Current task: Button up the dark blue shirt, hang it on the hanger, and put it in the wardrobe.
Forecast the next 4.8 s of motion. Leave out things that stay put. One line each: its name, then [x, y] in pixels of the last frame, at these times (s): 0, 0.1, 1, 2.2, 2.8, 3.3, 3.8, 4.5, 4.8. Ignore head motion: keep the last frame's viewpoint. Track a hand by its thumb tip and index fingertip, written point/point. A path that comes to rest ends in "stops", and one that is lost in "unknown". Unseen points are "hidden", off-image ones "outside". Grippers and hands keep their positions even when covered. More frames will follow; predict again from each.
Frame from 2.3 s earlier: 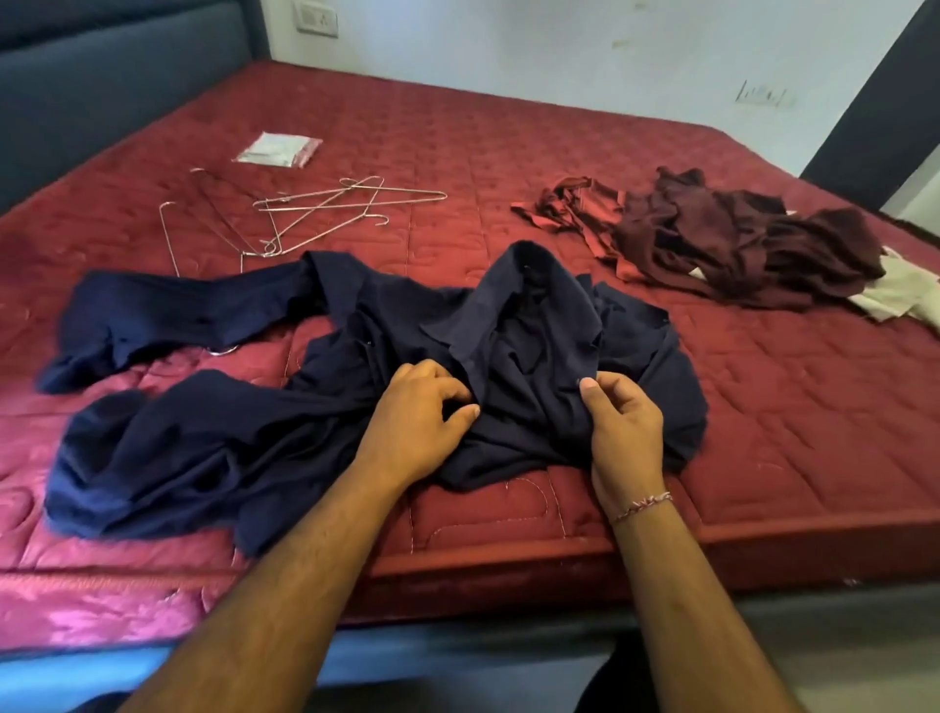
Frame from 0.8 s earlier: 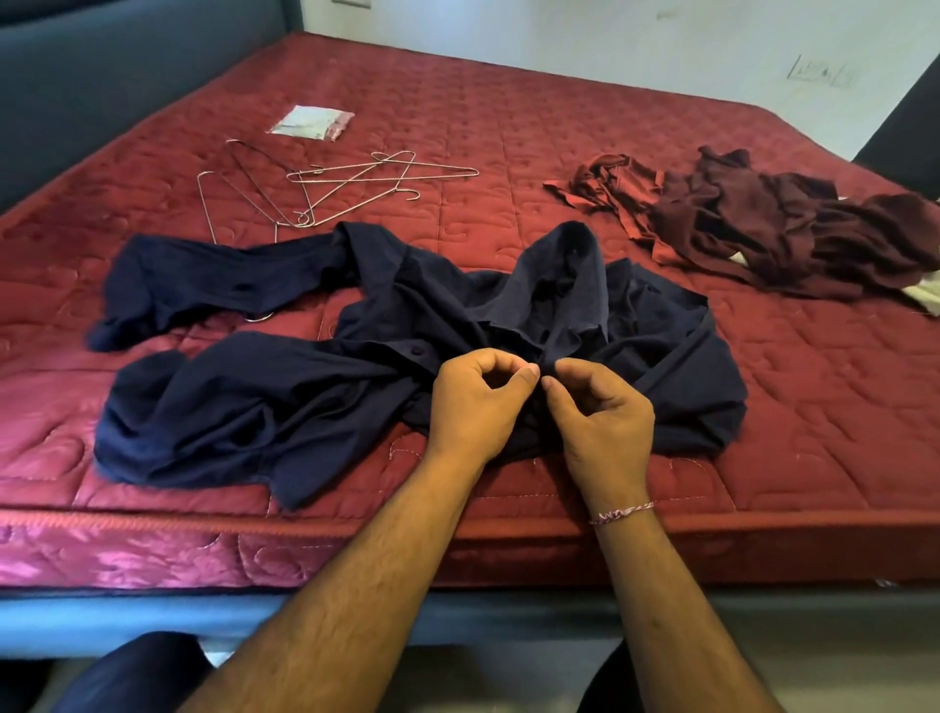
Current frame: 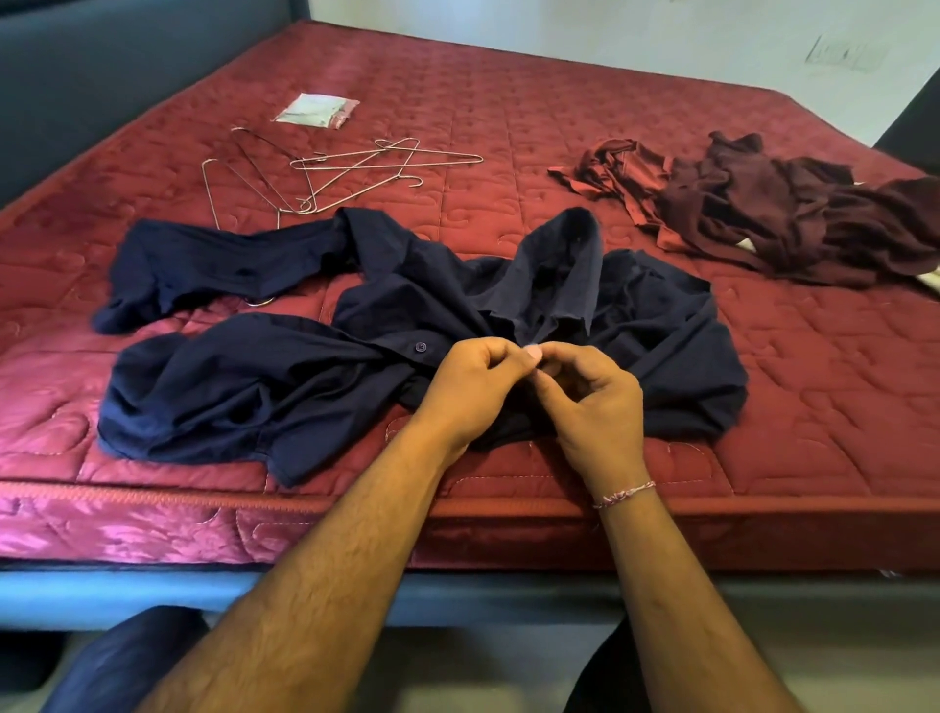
dark blue shirt: [477, 326] [477, 326] [474, 325] [542, 154] [448, 283] [440, 293] [440, 294] [430, 297] [427, 294]
left hand: [536, 349]/[540, 376] [529, 358]/[535, 375] [522, 361]/[525, 371] outside [447, 315]/[444, 298] [465, 318]/[462, 328] [471, 332]/[469, 326] [462, 326]/[466, 332] [453, 326]/[463, 333]
right hand: [531, 374]/[534, 351] [529, 376]/[532, 353] [545, 369]/[544, 363] outside [496, 313]/[493, 320] [489, 322]/[491, 320] [482, 330]/[485, 325] [485, 338]/[482, 324] [470, 334]/[468, 317]

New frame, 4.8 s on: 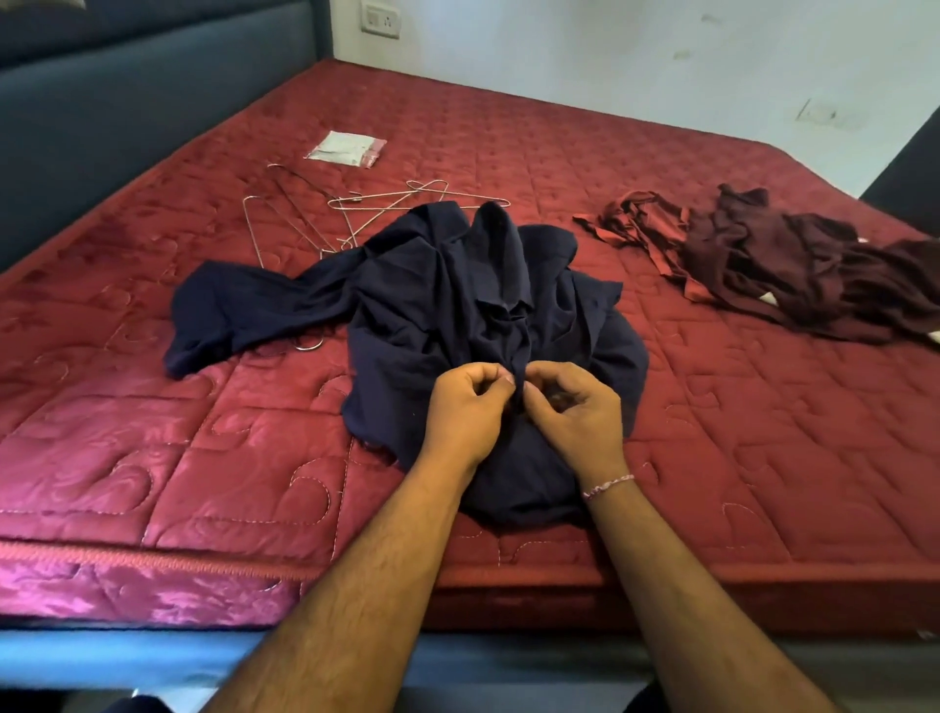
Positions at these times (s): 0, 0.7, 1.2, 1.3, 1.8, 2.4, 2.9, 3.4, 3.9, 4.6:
left hand: [508, 377]/[521, 386] [517, 383]/[520, 380] [515, 386]/[521, 387] [514, 389]/[521, 390] [511, 386]/[513, 399] [515, 388]/[521, 407] [517, 384]/[520, 413] [511, 388]/[522, 402] [515, 384]/[527, 401] [518, 400]/[521, 371]
right hand: [526, 386]/[525, 370] [530, 395]/[529, 371] [536, 398]/[546, 385] [538, 398]/[551, 392] [531, 397]/[528, 377] [528, 390]/[526, 386] [533, 392]/[531, 386] [525, 404]/[526, 387] [538, 396]/[540, 390] [559, 386]/[560, 393]

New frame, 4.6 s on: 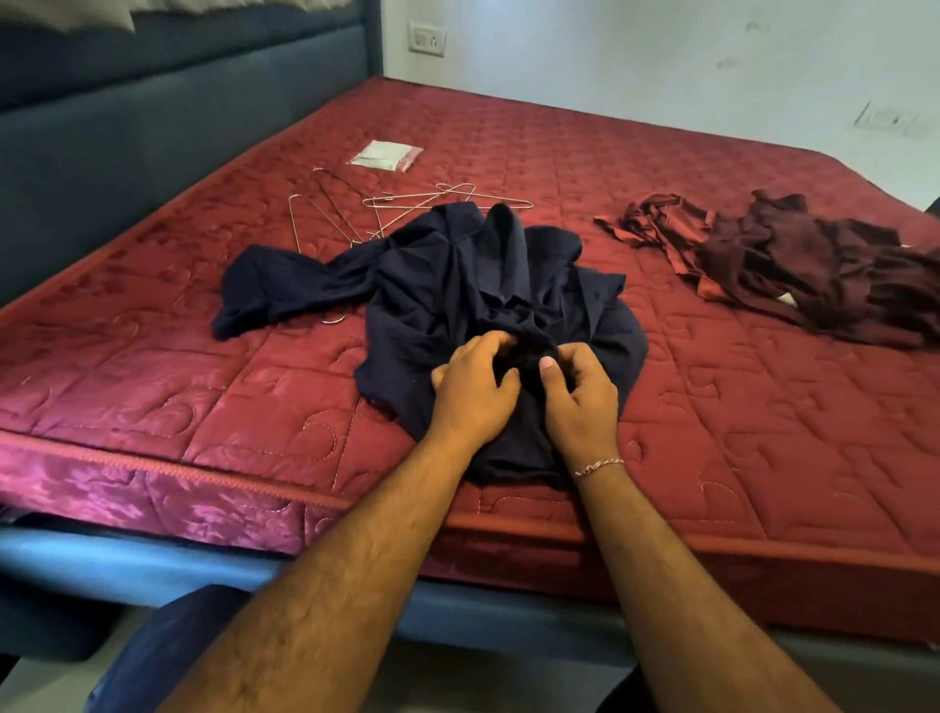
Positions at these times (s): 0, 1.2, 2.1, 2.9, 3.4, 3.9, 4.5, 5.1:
dark blue shirt: [492, 323] [578, 108] [472, 327] [456, 316] stops
left hand: [512, 373]/[516, 348] outside [490, 366]/[499, 375] [484, 347]/[489, 351] [487, 347]/[489, 351] [476, 351]/[483, 353] [483, 352]/[498, 366] [455, 338]/[467, 350]
right hand: [548, 360]/[548, 366] outside [519, 385]/[518, 380] [500, 353]/[502, 348] [499, 353]/[504, 348] [508, 366]/[497, 347] [494, 367]/[493, 355] [475, 375]/[483, 365]

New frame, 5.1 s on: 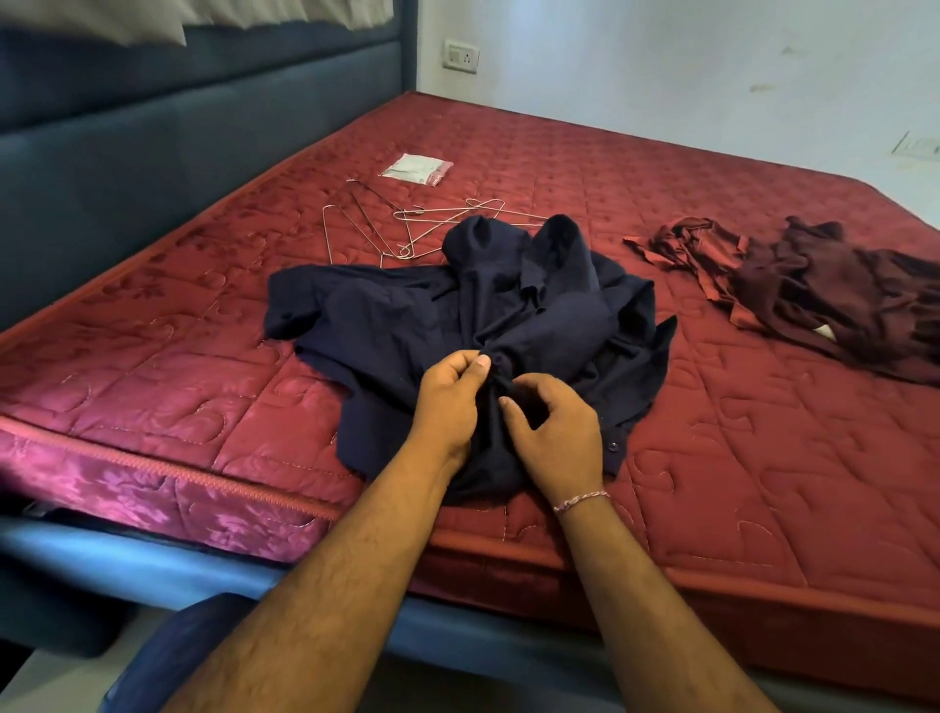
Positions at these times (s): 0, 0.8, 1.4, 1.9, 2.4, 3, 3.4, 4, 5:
dark blue shirt: [489, 341] [531, 252] [501, 340] [497, 337] [496, 344] [496, 344] [494, 344] [495, 344] [521, 330]
left hand: [486, 358]/[498, 372] [519, 15]/[527, 19] [508, 409]/[502, 377] [500, 382]/[502, 378] [511, 405]/[514, 405] [502, 399]/[505, 402] [494, 403]/[505, 412] [491, 414]/[502, 424] [451, 220]/[461, 224]
right hand: [505, 397]/[513, 387] [715, 72]/[738, 89] [529, 401]/[536, 411] [538, 402]/[541, 411] [525, 412]/[528, 405] [518, 416]/[524, 403] [512, 417]/[509, 406] [506, 422]/[504, 411] [632, 284]/[649, 292]

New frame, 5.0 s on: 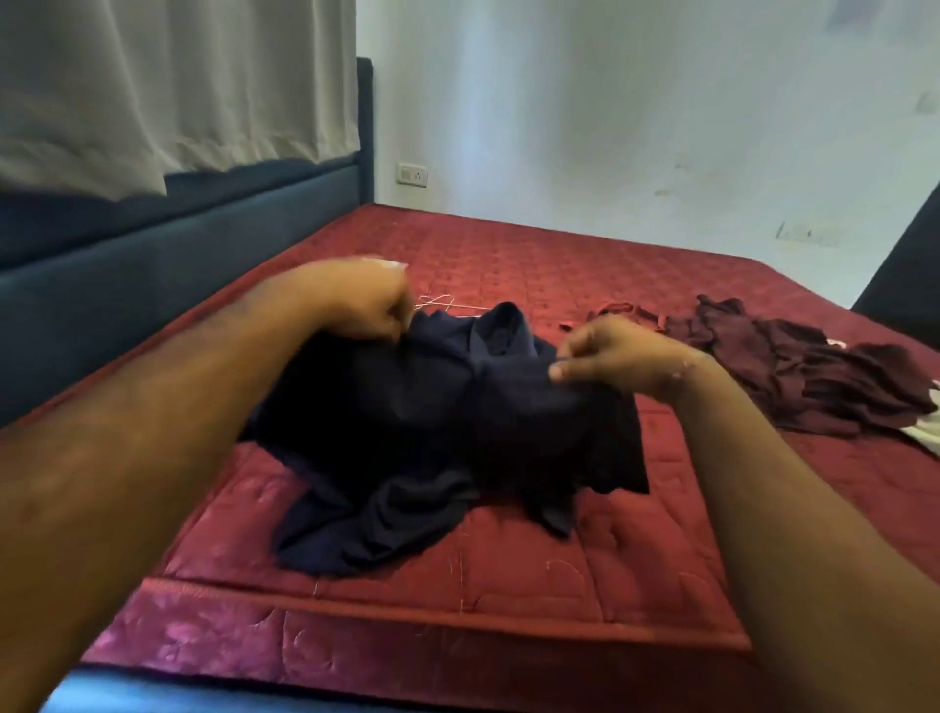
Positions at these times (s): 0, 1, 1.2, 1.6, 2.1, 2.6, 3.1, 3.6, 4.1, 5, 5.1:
dark blue shirt: [463, 419] [452, 426] stops
left hand: [396, 330]/[405, 333] [469, 493]/[463, 471] [457, 490]/[474, 480] [452, 481]/[449, 488] [457, 490]/[459, 489] [453, 491]/[458, 493] [443, 502]/[458, 501] [452, 501]/[461, 505] [449, 495]/[459, 508] [367, 457]/[354, 447] [382, 451]/[370, 445]
right hand: [551, 374]/[565, 380] [484, 489]/[489, 495] [487, 487]/[489, 491] [488, 487]/[491, 491] [475, 495]/[479, 483] [472, 498]/[469, 484] [463, 503]/[462, 488] [457, 510]/[461, 500] [462, 505]/[467, 501] [561, 453]/[562, 465] [563, 443]/[566, 456]

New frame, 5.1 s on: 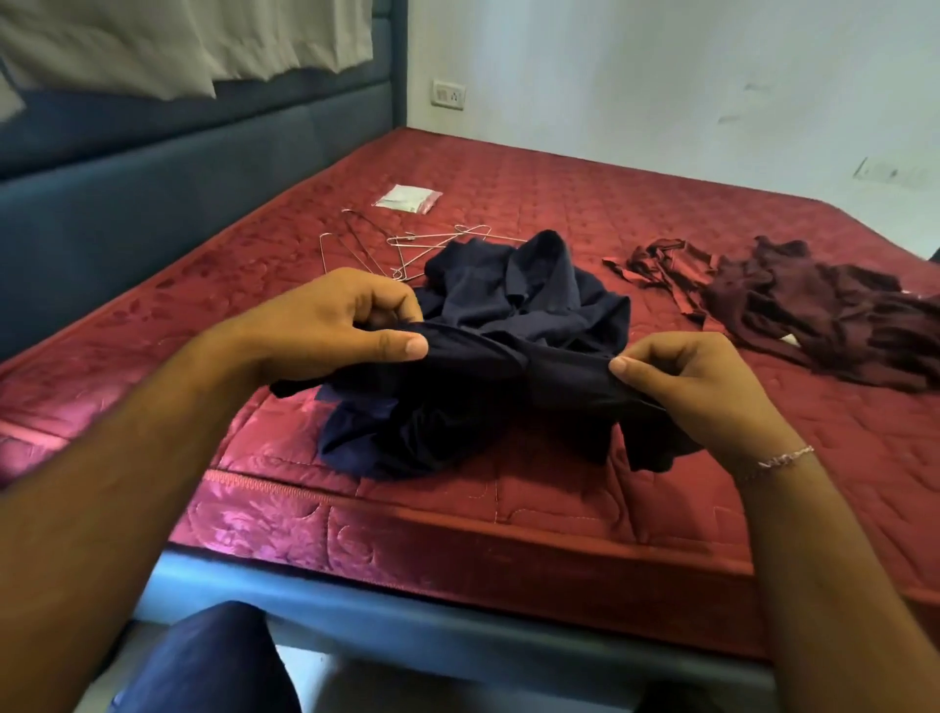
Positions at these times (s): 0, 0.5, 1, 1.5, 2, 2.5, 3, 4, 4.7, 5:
dark blue shirt: [492, 350] [496, 348] [515, 343] [517, 337] [505, 338] [499, 346] [494, 380] [463, 416] stops
silver wire hanger: [348, 265] [348, 265] [348, 265] [348, 265] [348, 265] [348, 265] [348, 265] [348, 265] [282, 288] [372, 238]
left hand: [425, 359]/[413, 353] [414, 331]/[427, 320] [493, 369]/[496, 361] [517, 383]/[516, 380] [534, 427]/[535, 385] [505, 419]/[504, 407] [514, 404]/[523, 391] [417, 337]/[410, 348] [268, 324]/[245, 306] [310, 311]/[312, 310]
right hand: [610, 367]/[613, 380] [610, 368]/[612, 381] [583, 386]/[558, 378] [558, 401]/[549, 380] [546, 424]/[541, 406] [541, 426]/[545, 421] [553, 380]/[552, 360] [458, 364]/[463, 351] [488, 368]/[491, 346] [517, 334]/[534, 325]

